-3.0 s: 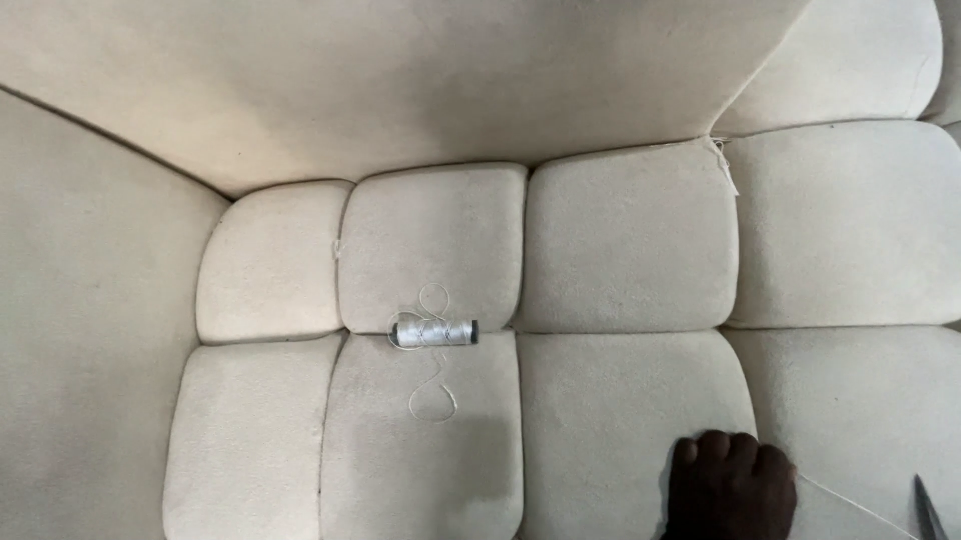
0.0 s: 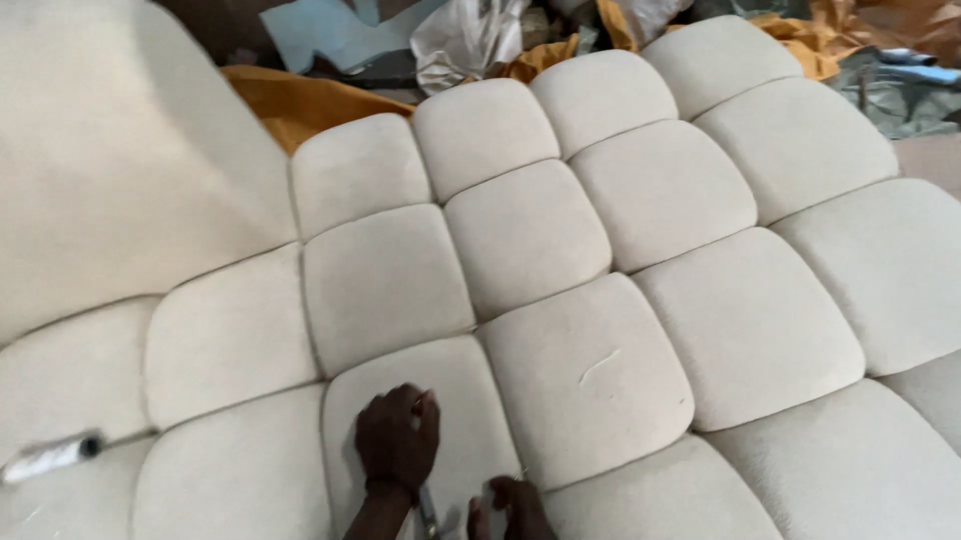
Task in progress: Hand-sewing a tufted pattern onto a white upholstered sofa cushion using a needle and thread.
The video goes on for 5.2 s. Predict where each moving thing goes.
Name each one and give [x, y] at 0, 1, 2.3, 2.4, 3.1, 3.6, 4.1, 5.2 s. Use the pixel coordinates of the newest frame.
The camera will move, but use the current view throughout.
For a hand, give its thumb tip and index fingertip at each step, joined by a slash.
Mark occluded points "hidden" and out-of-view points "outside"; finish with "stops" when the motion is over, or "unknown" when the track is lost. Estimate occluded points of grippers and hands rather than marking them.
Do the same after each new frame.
left hand: [429, 393]/[422, 412] outside outside outside outside outside outside outside
right hand: [478, 496]/[494, 484] outside outside outside outside outside outside outside

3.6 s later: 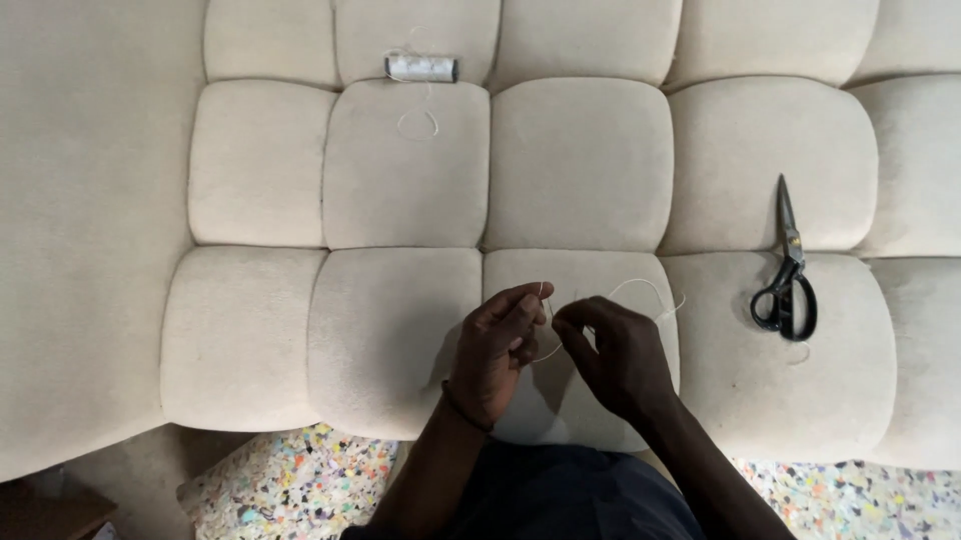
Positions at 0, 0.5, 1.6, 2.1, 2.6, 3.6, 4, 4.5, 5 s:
length of white thread: [613, 293] [590, 314] [596, 314] [572, 329] [557, 335] [543, 332] [551, 331] [566, 314] [560, 323]
sewing needle: hidden hidden hidden [590, 271] [584, 272] [572, 274] [612, 256] stops
left hand: [535, 295]/[548, 289] [562, 331]/[561, 331] [525, 287]/[528, 277] [559, 333]/[559, 332] [527, 296]/[534, 304] [537, 306]/[541, 315] [541, 310]/[548, 311] [552, 315]/[557, 318] [547, 314]/[554, 309]
right hand: [563, 319]/[558, 325] [565, 312]/[557, 309] [538, 344]/[532, 347] [573, 293]/[575, 291] [572, 303]/[575, 302] [550, 312]/[547, 316] [581, 292]/[581, 297] [579, 285]/[582, 286] [584, 277]/[566, 294]

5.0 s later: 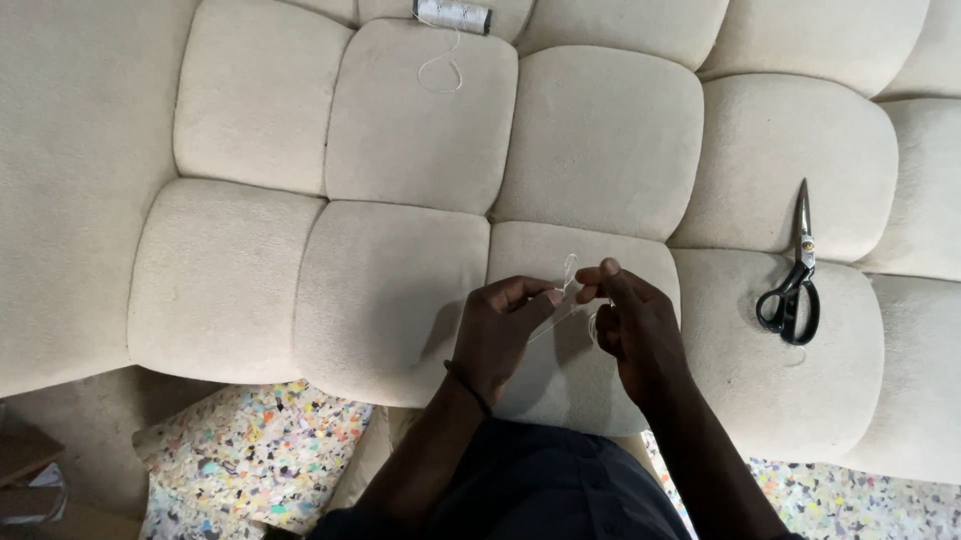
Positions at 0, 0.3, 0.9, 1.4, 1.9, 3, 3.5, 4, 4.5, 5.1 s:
black-handled scissors: [800, 266] [800, 266] [800, 266] [800, 266] [800, 266] [800, 266] [800, 266] [800, 266] [800, 266] [762, 267]
length of white thread: [572, 303] [582, 303] [584, 306] [613, 301] [573, 306] [555, 329] [570, 314] [587, 311] [642, 326] [620, 320]
sewing needle: [635, 239] [635, 241] [634, 246] [614, 249] [593, 252] [597, 260] hidden hidden hidden hidden
left hand: [560, 291]/[566, 287] [554, 289]/[562, 290] [541, 291]/[546, 296] [544, 273]/[549, 270] [571, 313]/[570, 314] [550, 289]/[556, 298] [544, 298]/[545, 305] [548, 305]/[554, 310] [541, 304]/[543, 313] [528, 273]/[529, 285]
right hand: [604, 258]/[580, 273] [590, 261]/[596, 276] [602, 274]/[608, 279] [542, 319]/[544, 336] [571, 289]/[571, 295] [564, 292]/[563, 296] [599, 313]/[601, 341] [620, 311]/[633, 328] [761, 295]/[781, 293] [740, 329]/[731, 306]

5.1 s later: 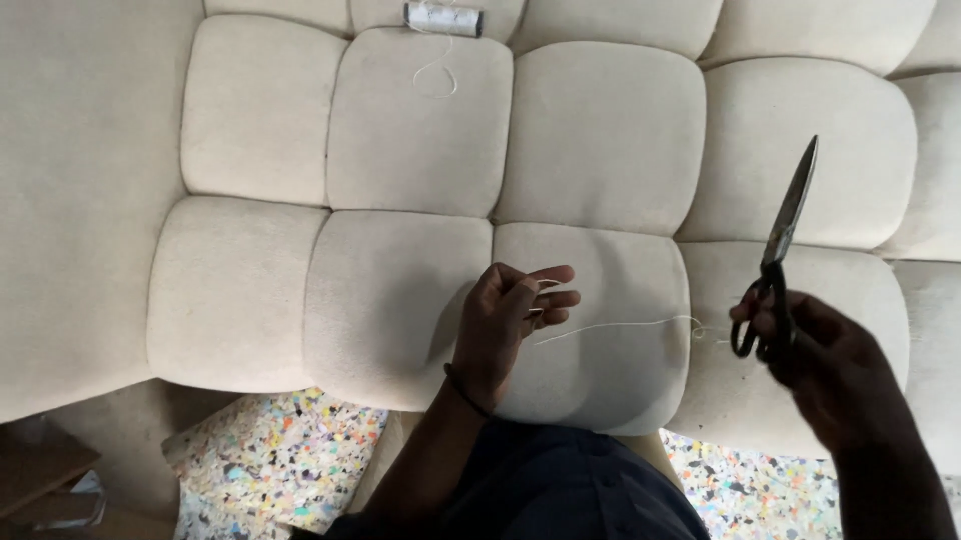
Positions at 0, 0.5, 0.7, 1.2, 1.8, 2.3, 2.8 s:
black-handled scissors: [776, 262] [601, 362] [591, 357] [593, 347] [607, 339] [852, 281] [787, 288]
length of white thread: [631, 322] [615, 328] [610, 327] [609, 327] [581, 328] [653, 348] [649, 339]
left hand: [533, 279]/[535, 291] [522, 254]/[524, 264] [528, 261]/[528, 269] [544, 266]/[539, 272] [547, 281]/[551, 287] [536, 279]/[547, 288] [537, 280]/[542, 287]
right hand: [757, 327]/[747, 303] [648, 401]/[629, 434] [623, 391]/[610, 427] [625, 392]/[622, 431] [652, 386]/[634, 432] [809, 291]/[819, 309] [753, 320]/[783, 321]

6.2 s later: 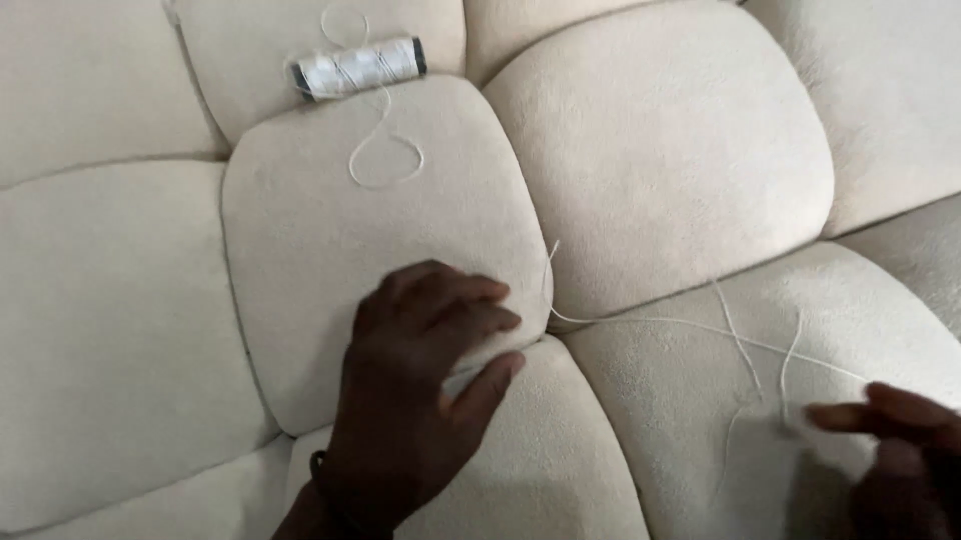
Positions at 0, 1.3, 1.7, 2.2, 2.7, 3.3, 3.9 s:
length of white thread: [706, 328] [781, 333] [792, 310] [800, 332] [795, 316] [785, 328] [782, 327]
sewing needle: hidden [565, 382] [574, 339] [567, 341] [594, 312] [583, 306] [581, 307]
left hand: [515, 357]/[511, 329] [516, 267]/[509, 256] [528, 326]/[540, 301] [504, 302]/[520, 273] [562, 213]/[621, 113] [566, 193]/[624, 117] [569, 190]/[623, 117]
right hand: [868, 403]/[771, 427] [586, 393]/[585, 407] [574, 378]/[584, 384] [582, 363]/[603, 371] [593, 351]/[614, 356] [590, 356]/[604, 354] [591, 339]/[605, 352]

